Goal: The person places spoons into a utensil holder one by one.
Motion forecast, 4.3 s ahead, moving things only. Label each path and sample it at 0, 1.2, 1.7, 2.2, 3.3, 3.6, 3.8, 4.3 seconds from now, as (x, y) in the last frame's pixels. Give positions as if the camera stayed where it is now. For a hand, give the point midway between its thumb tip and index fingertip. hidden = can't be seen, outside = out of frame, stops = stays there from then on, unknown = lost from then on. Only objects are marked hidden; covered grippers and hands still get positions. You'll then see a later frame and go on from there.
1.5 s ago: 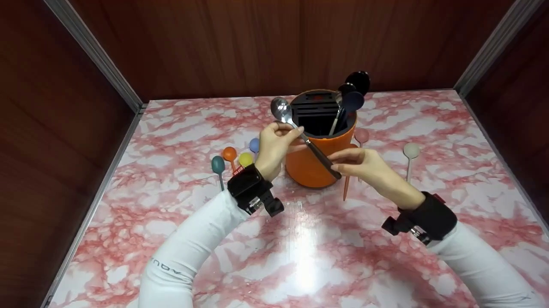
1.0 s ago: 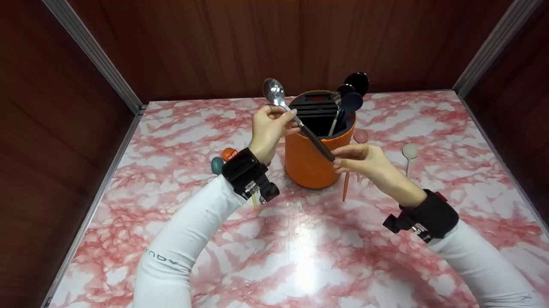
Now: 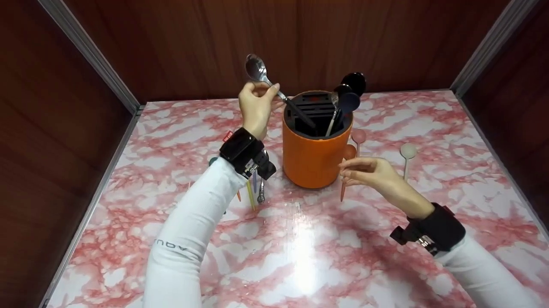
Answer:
steel spoon with dark handle: (283, 97) (289, 112) (298, 111) stops
left hand: (280, 83) (294, 103) (284, 110) (269, 124) (254, 154) (251, 159) (250, 161) (251, 164)
right hand: (345, 167) (352, 174) (355, 177) (357, 179) (361, 185) (362, 188) (363, 189) (365, 191)

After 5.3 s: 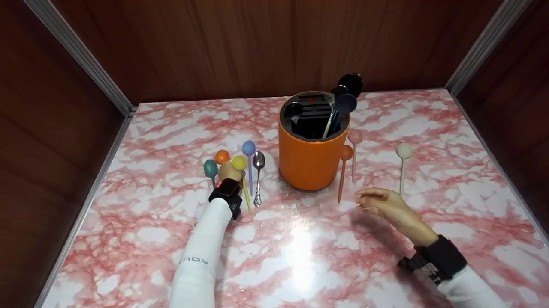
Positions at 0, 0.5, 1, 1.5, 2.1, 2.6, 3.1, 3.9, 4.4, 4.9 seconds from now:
yellow plastic spoon: (244, 185) (245, 184) (251, 181) (269, 190) (278, 191) (288, 199) (298, 201) (300, 200) (299, 191) (297, 182)
left hand: (244, 169) (244, 169) (252, 169) (264, 168) (277, 173) (286, 180) (296, 183) (296, 179) (294, 171) (291, 159)
right hand: (363, 195) (363, 195) (361, 196) (356, 197) (337, 197) (321, 205) (314, 213) (318, 212) (318, 205) (319, 194)

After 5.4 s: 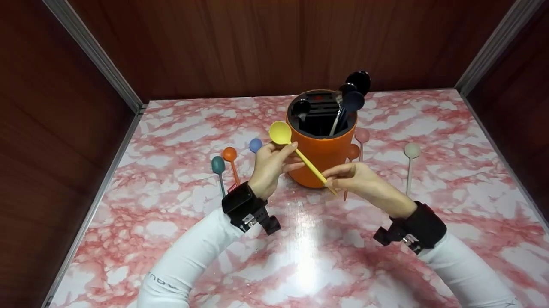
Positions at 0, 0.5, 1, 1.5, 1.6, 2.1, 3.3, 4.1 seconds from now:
yellow plastic spoon: (305, 159) (305, 146) (305, 133) (295, 113) (292, 109) (285, 99) (290, 113) (297, 119)
left hand: (299, 142) (300, 128) (298, 114) (288, 98) (286, 94) (281, 85) (290, 100) (297, 108)
right hand: (328, 178) (327, 166) (330, 155) (336, 157) (337, 158) (339, 161) (342, 169) (346, 175)

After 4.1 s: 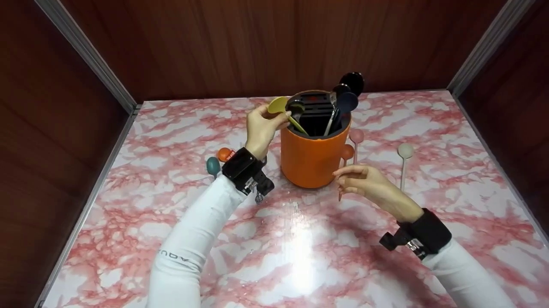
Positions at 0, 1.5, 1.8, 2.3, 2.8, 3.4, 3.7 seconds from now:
left hand: (291, 108) (258, 129) (254, 137) (253, 144) (250, 148) (252, 151) (253, 155)
right hand: (340, 175) (346, 181) (346, 183) (349, 187) (354, 189) (351, 195) (352, 195)

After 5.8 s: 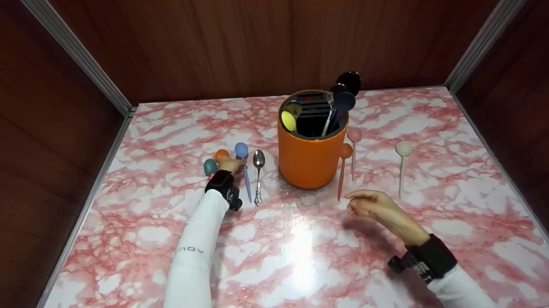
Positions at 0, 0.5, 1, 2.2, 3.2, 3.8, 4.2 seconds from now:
light blue plastic spoon: (245, 172) (251, 176) (265, 181) (293, 199) (302, 200) (304, 198) (305, 192)
left hand: (248, 160) (254, 163) (268, 169) (293, 187) (301, 190) (301, 187) (303, 181)
right hand: (352, 198) (349, 198) (344, 199) (329, 207) (323, 214) (324, 214) (327, 209)

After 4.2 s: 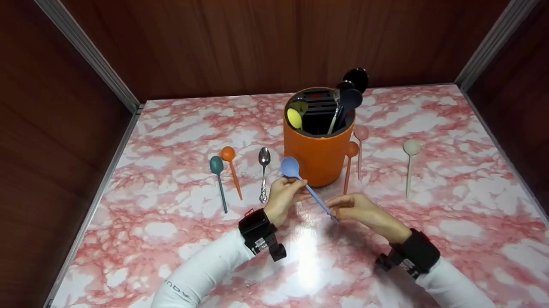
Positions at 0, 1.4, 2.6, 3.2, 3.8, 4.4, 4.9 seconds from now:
light blue plastic spoon: (311, 190) (313, 168) (300, 128) (288, 98) (287, 100) (292, 110) (296, 115)
left hand: (308, 179) (310, 156) (297, 119) (286, 89) (290, 92) (294, 101) (298, 106)
right hand: (333, 207) (338, 185) (344, 172) (350, 174) (350, 177) (351, 180) (351, 182)

